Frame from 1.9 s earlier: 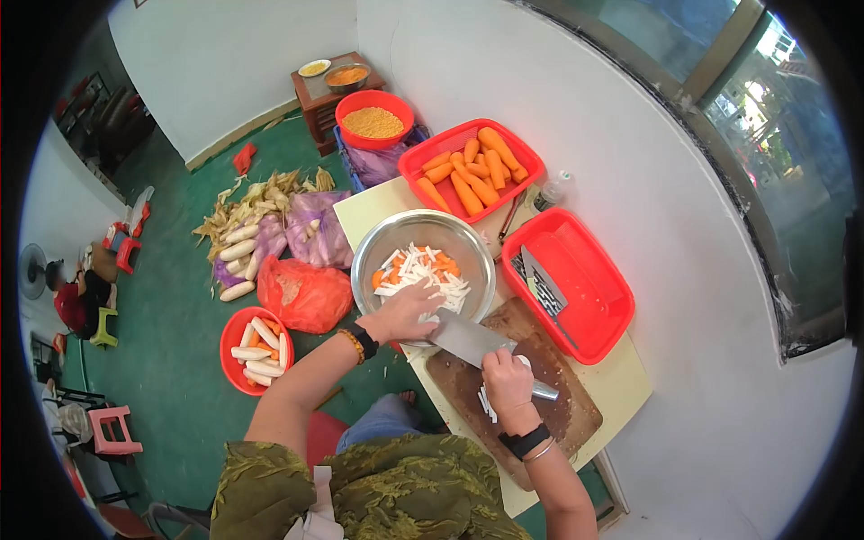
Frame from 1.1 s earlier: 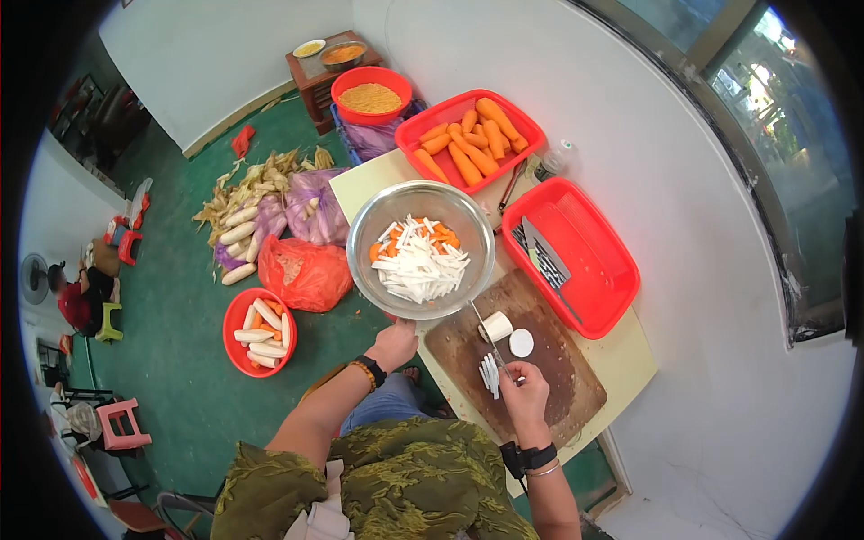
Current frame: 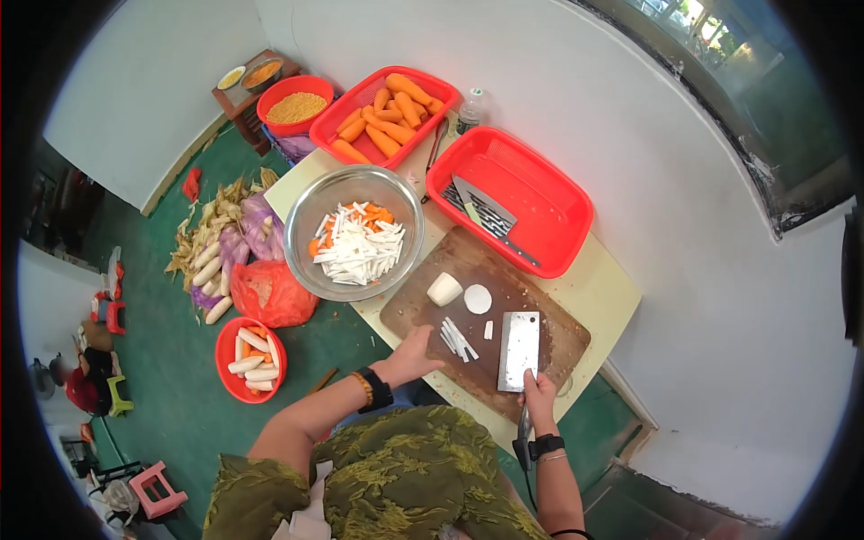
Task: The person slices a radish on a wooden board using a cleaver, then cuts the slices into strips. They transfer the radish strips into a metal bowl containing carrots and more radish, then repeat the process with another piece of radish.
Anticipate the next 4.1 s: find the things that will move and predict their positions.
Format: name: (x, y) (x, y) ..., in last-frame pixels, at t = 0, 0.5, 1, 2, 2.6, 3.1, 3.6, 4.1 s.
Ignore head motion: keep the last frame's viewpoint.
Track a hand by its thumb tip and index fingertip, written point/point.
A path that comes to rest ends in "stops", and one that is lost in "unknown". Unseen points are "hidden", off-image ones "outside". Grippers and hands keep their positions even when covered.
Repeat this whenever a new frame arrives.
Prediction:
steel cleaver: (520, 354) (517, 358) (506, 359) (473, 356) (451, 319) (418, 276) (515, 322) (515, 341)
small bunch of radish strips: (458, 340) (458, 340) (459, 340) (450, 330) (425, 289) (352, 242) hidden hidden
left hand: (440, 361)/(434, 328) (458, 359)/(443, 318) (459, 358)/(444, 319) (458, 349)/(442, 317) (432, 310)/(416, 274) (354, 247)/(343, 229) (462, 306)/(475, 293) (477, 322)/(482, 305)
right hand: (526, 371)/(521, 381) (526, 376)/(520, 385) (514, 377)/(510, 387) (485, 374)/(483, 383) (464, 342)/(461, 350) (433, 300)/(431, 303) (518, 345)/(514, 352) (517, 369)/(519, 372)

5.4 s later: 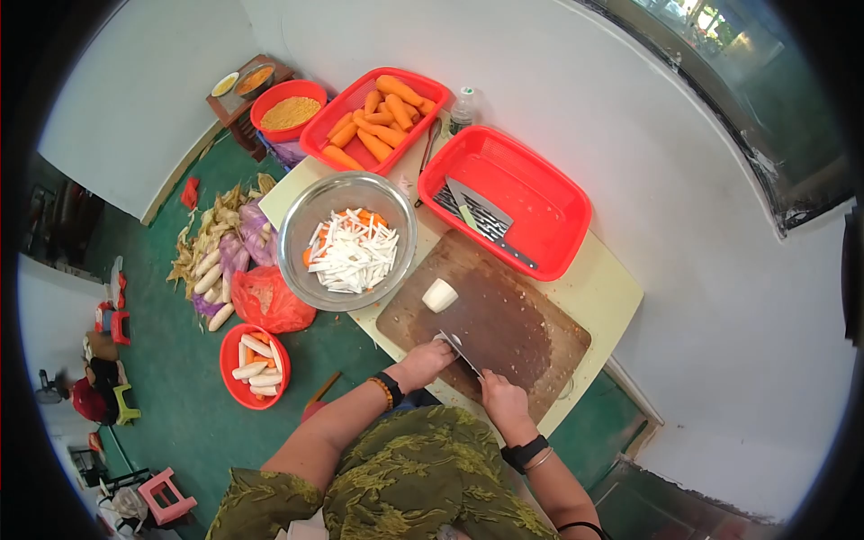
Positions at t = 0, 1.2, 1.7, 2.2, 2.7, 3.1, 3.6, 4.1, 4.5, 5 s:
steel cleaver: (462, 355) (457, 349) (454, 342) (446, 338) (448, 341) (450, 344) (445, 341) (448, 346) (446, 342) (442, 341)
right hand: (481, 380)/(486, 374) (477, 373)/(481, 370) (473, 368)/(478, 365) (466, 363)/(471, 363) (467, 367)/(474, 369) (468, 370)/(475, 370) (463, 365)/(469, 366) (465, 372)/(473, 374) (463, 368)/(470, 371) (460, 367)/(469, 371)

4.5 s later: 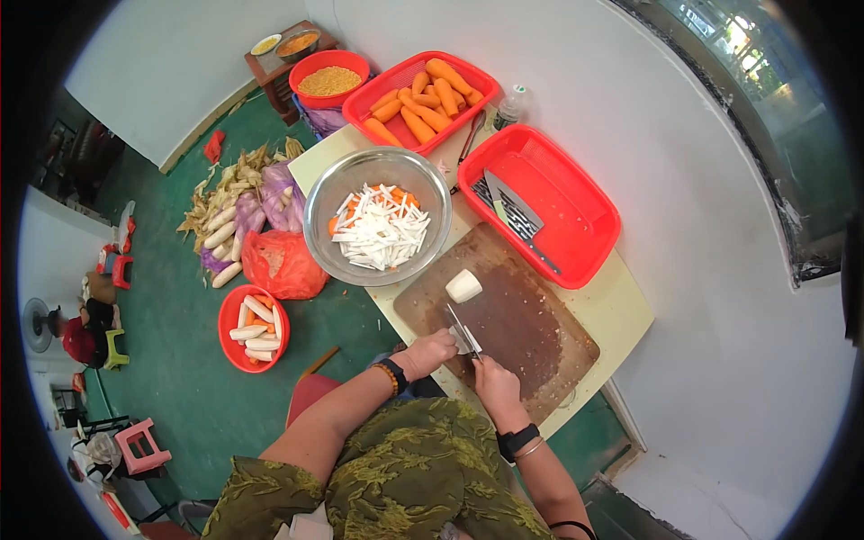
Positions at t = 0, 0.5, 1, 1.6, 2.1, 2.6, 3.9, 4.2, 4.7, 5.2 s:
steel cleaver: (463, 333) (459, 332) (461, 340) (461, 337) (457, 329) (460, 336) (459, 328) (490, 329) (512, 335) (508, 332)
left hand: (441, 356)/(454, 352) (442, 357)/(455, 353) (442, 355)/(455, 352) (440, 354)/(450, 352) (439, 353)/(451, 351) (440, 353)/(452, 351) (442, 352)/(450, 349) (452, 351)/(463, 338) (462, 353)/(480, 341) (459, 344)/(468, 331)
right hand: (476, 362)/(483, 365) (473, 360)/(481, 366) (475, 369)/(483, 373) (474, 366)/(482, 371) (469, 357)/(478, 365) (472, 366)/(482, 373) (469, 356)/(479, 360) (496, 351)/(497, 359) (516, 357)/(512, 362) (511, 354)/(508, 362)

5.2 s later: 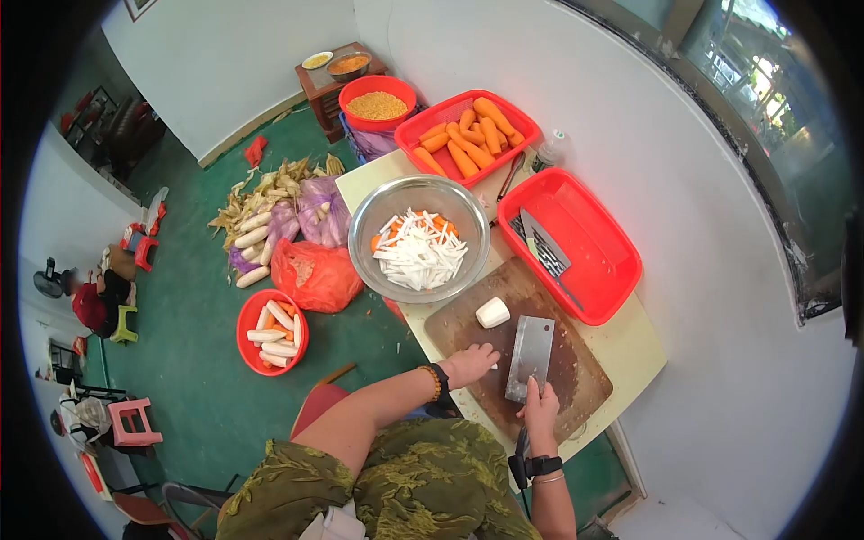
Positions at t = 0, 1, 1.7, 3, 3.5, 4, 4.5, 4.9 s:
steel cleaver: (531, 359) (435, 262) (426, 245) (429, 269) (427, 264) stops
round radish slice: (494, 366) (405, 258) (395, 254) hidden hidden hidden hidden hidden
left hand: (482, 368)/(492, 356) (392, 236)/(447, 248) (378, 230)/(415, 238) (394, 272)/(374, 248) (389, 294)/(358, 267) (388, 293)/(358, 266) unknown
right hand: (532, 379)/(528, 387) (450, 275)/(441, 286) (447, 255)/(438, 269) (441, 273)/(440, 276) (432, 280)/(436, 283) stops

